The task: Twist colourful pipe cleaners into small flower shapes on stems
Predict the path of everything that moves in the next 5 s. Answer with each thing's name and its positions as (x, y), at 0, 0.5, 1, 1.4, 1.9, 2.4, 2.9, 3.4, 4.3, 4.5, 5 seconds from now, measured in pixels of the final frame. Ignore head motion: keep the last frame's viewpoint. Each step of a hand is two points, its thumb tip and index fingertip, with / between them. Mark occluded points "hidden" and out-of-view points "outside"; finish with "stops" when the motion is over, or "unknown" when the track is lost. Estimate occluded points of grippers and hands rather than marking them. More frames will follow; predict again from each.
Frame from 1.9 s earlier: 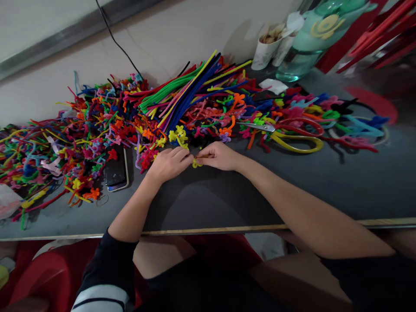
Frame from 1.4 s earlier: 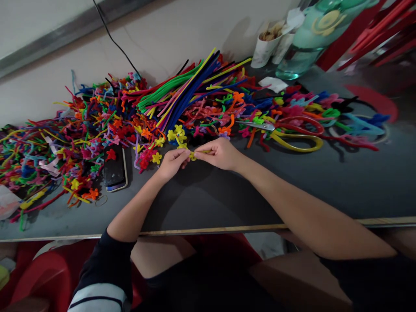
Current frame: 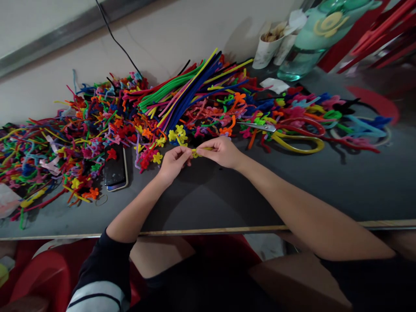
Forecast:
yellow pipe cleaner flower: (195, 153) (195, 155) (194, 154) (193, 152) (193, 150) (191, 150) (191, 148) (194, 155) (193, 160) (194, 163) (196, 163)
left hand: (191, 149)/(191, 156) (190, 156)/(187, 157) (188, 153)/(188, 150) (190, 149)/(192, 152) (187, 146)/(190, 150) (188, 147)/(189, 150) (188, 146)/(186, 148) (195, 154)/(192, 155) (185, 158)/(193, 154) (185, 160)/(194, 156) (186, 160)/(191, 161)
right hand: (195, 153)/(193, 155) (193, 155)/(193, 158) (193, 153)/(193, 157) (192, 153)/(193, 156) (195, 149)/(193, 152) (195, 151)/(191, 152) (202, 143)/(195, 141) (194, 147)/(190, 149) (190, 158)/(195, 163) (192, 161)/(196, 166) (193, 165)/(195, 166)

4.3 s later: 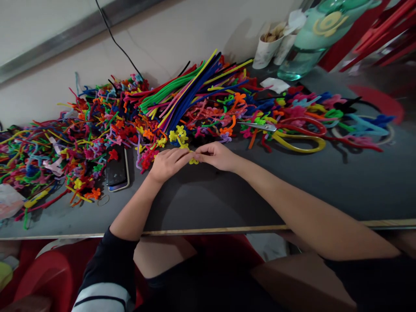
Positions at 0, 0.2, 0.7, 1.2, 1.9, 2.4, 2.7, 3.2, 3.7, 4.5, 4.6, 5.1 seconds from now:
yellow pipe cleaner flower: (194, 160) (195, 163) (196, 163) (195, 154) (196, 160) (198, 155) (195, 154) (194, 151) (192, 154) (199, 154) (200, 159) (194, 153)
left hand: (185, 158)/(193, 154) (186, 160)/(194, 157) (187, 160)/(192, 161) (188, 150)/(190, 160) (191, 163)/(187, 168) (193, 155)/(193, 156) (192, 152)/(192, 155) (190, 149)/(192, 152) (191, 148)/(190, 156) (197, 155)/(194, 157) (199, 158)/(196, 160) (193, 151)/(189, 152)
right hand: (191, 158)/(195, 163) (193, 161)/(197, 166) (194, 165)/(196, 166) (196, 154)/(195, 156) (196, 161)/(197, 164) (199, 155)/(200, 158) (196, 154)/(197, 158) (194, 152)/(199, 156) (191, 155)/(195, 159) (204, 140)/(201, 137) (201, 144)/(200, 144) (202, 151)/(190, 151)

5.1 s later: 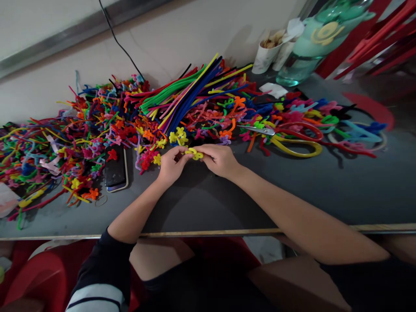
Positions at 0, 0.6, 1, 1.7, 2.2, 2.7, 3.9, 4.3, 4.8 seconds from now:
yellow pipe cleaner flower: (194, 154) (192, 152) (192, 151) (199, 162) (198, 162) (197, 156) (193, 158) (192, 154) (194, 159)
left hand: (193, 153)/(189, 154) (188, 150)/(187, 151) (186, 149)/(189, 148) (194, 165)/(191, 170) (190, 160)/(192, 162) (190, 157)/(188, 167) (192, 149)/(193, 155) (193, 152)/(192, 151) (192, 150)/(197, 156)
right hand: (201, 153)/(190, 153) (196, 157)/(189, 154) (192, 152)/(193, 155) (200, 167)/(206, 165) (199, 163)/(203, 164) (196, 160)/(204, 162) (191, 158)/(198, 161) (191, 153)/(196, 161) (193, 155)/(195, 160)

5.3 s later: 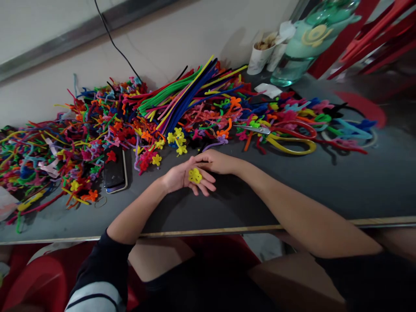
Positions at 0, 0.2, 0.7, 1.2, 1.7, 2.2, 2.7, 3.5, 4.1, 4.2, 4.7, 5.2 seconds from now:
yellow pipe cleaner flower: (195, 176) (196, 178) (184, 156) (190, 161) (191, 161) (185, 153) stops
left hand: (193, 153)/(212, 182) (194, 154)/(217, 182) (168, 140)/(200, 143) (173, 143)/(206, 153) (185, 147)/(204, 158) (192, 157)/(191, 150) (186, 152)/(185, 154) (187, 150)/(184, 151) (189, 150)/(185, 154) (189, 150)/(185, 154) (188, 150)/(184, 154) (187, 148)/(182, 152)
right hand: (191, 167)/(193, 172) (192, 169)/(192, 173) (201, 139)/(193, 131) (186, 168)/(180, 156) (187, 169)/(180, 156) (192, 153)/(191, 155) (189, 155)/(189, 158) (190, 153)/(188, 152) (190, 154)/(189, 154) (190, 154)/(189, 154) (191, 154)/(190, 156) (190, 153)/(188, 152)

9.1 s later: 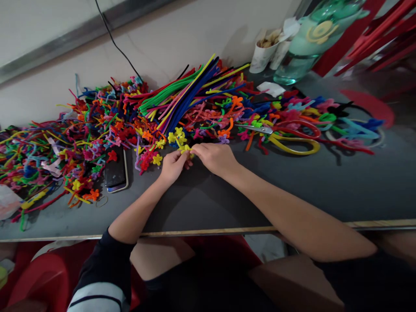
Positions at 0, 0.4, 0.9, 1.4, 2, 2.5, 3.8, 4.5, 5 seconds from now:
left hand: (191, 149)/(190, 160) (191, 150)/(189, 161) (188, 151)/(188, 155) (190, 151)/(189, 157) (188, 155)/(188, 163) (187, 151)/(186, 149) (188, 151)/(185, 154) (188, 150)/(184, 153) (189, 151)/(188, 150)

